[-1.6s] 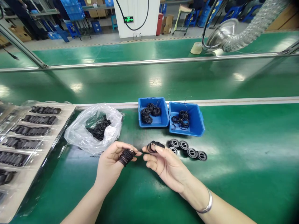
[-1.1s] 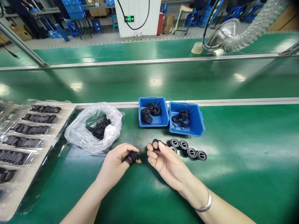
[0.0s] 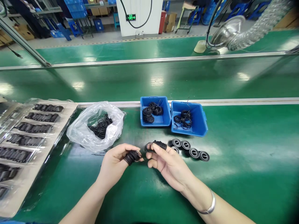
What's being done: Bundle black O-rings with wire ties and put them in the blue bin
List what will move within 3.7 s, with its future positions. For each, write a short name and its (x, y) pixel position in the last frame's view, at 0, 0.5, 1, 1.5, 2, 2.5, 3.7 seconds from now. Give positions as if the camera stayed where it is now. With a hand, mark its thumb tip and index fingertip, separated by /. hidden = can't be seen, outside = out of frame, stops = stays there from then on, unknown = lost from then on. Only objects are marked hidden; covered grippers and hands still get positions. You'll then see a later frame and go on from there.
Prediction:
bundle of black O-rings: (157, 146) (158, 153) (157, 149) (159, 151) (160, 143) (159, 152) (160, 146)
right hand: (154, 147)/(150, 150) (145, 158)/(144, 156) (152, 150)/(149, 156) (147, 157)/(146, 157) (156, 144)/(151, 146) (146, 156)/(146, 158) (153, 149)/(150, 151)

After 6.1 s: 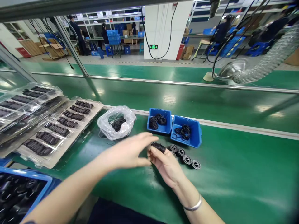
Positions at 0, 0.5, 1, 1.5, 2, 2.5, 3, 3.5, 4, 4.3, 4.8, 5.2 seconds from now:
bundle of black O-rings: (158, 147) (127, 170) (105, 168) (101, 171) (100, 163) (114, 162) (118, 162) (122, 159) (122, 160) (121, 164) (131, 160) (137, 160)
black wire tie: hidden hidden hidden hidden (122, 144) (125, 148) (135, 161) (144, 155) (150, 155) (148, 158) (151, 162) (154, 159)
left hand: (150, 159)/(160, 140) (129, 175)/(137, 170) (116, 173)/(119, 166) (112, 173)/(112, 167) (108, 162)/(107, 161) (119, 162)/(121, 160) (127, 161)/(129, 159) (132, 157)/(132, 159) (131, 161)/(131, 158) (130, 165)/(131, 158) (140, 162)/(140, 153) (130, 145)/(142, 145)
right hand: (152, 149)/(150, 151) (114, 173)/(114, 173) (104, 166)/(98, 172) (95, 182)/(95, 170) (125, 148)/(127, 148) (132, 152)/(134, 157) (134, 161)/(136, 169) (155, 151)/(153, 155) (155, 156)/(158, 159) (153, 160)/(155, 164) (145, 161)/(147, 166) (146, 161)/(148, 164)

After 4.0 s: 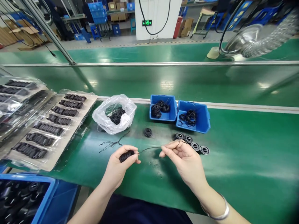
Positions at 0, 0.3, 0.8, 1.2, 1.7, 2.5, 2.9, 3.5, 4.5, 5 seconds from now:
bundle of black O-rings: (127, 156) (126, 161) (136, 154) (142, 154) (143, 158) (137, 160) (137, 173) (136, 187) (138, 165) (140, 159)
black wire tie: (156, 147) (156, 151) (162, 155) (165, 152) (162, 153) (150, 155) (147, 170) (144, 192) (146, 151) (152, 145)
left hand: (137, 155)/(136, 153) (136, 160)/(136, 153) (146, 156)/(145, 146) (134, 141)/(147, 138) (137, 155)/(149, 150) (133, 156)/(141, 154) (135, 163)/(141, 170) (142, 177)/(144, 182) (144, 162)/(144, 164) (134, 138)/(139, 135)
right hand: (163, 148)/(166, 150) (161, 153)/(163, 156) (152, 154)/(155, 159) (153, 154)/(155, 156) (153, 155)/(153, 155) (145, 158)/(150, 161) (149, 169)/(146, 170) (150, 182)/(136, 172) (148, 150)/(147, 161) (148, 146)/(147, 155)

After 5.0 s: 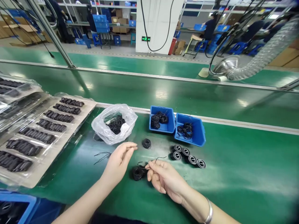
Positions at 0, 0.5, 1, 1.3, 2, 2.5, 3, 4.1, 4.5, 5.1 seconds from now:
bundle of black O-rings: (138, 172) (139, 164) stops
bundle of black O-rings: (147, 143) (149, 144) (148, 147) (146, 143) (133, 155) (131, 159) (128, 151) (139, 145) (154, 148) (153, 147)
small bunch of black O-rings: hidden hidden hidden hidden hidden hidden (116, 124) (146, 133) (168, 142) (161, 142)
left hand: (134, 150)/(139, 147) (146, 142)/(151, 144) (148, 146)/(149, 146) (146, 142)/(148, 139) (136, 151)/(137, 152) (132, 151)/(137, 157) (128, 146)/(132, 149) (141, 143)/(140, 142) (159, 148)/(157, 141) (156, 146)/(158, 144)
right hand: (149, 159)/(147, 168) (153, 175)/(161, 193) (159, 156)/(154, 154) (158, 150)/(155, 150) (117, 125)/(118, 126) (115, 127)/(116, 128) (116, 126)/(113, 126) (145, 135)/(146, 134) (169, 140)/(168, 143) (163, 140)/(158, 142)

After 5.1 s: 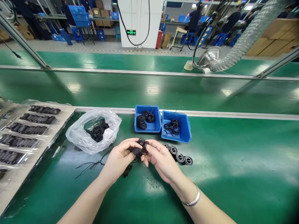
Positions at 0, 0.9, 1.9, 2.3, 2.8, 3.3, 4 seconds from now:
bundle of black O-rings: (136, 152) (132, 146) (131, 148) (137, 156) (139, 159) (138, 155) (135, 152)
small bunch of black O-rings: (144, 146) (145, 148) (148, 149) (151, 151) hidden hidden hidden
left hand: (139, 151)/(141, 149) (133, 145)/(132, 139) (133, 147)/(132, 142) (141, 154)/(141, 150) (143, 159)/(143, 152) (138, 158)/(138, 147) (137, 152)/(137, 144)
right hand: (146, 145)/(141, 146) (145, 147)/(143, 145) (147, 147)/(146, 145) (149, 149)/(145, 147) (148, 158)/(137, 150) (148, 158)/(136, 138) (147, 151)/(141, 143)

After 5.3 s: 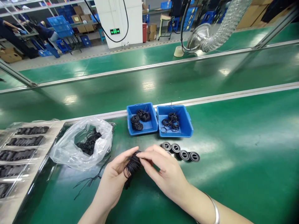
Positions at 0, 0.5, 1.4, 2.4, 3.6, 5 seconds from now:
bundle of black O-rings: (133, 165) (133, 165) (131, 166) (129, 166) (127, 173) (127, 175)
left hand: (135, 164)/(135, 149) (134, 165)/(136, 151) (132, 166)/(140, 154) (130, 164)/(138, 157) (131, 169)/(138, 166) (130, 172)/(137, 165)
right hand: (145, 160)/(135, 157) (146, 153)/(141, 149) (142, 163)/(135, 154) (136, 168)/(136, 160) (136, 172)/(138, 181) (139, 164)/(141, 173)

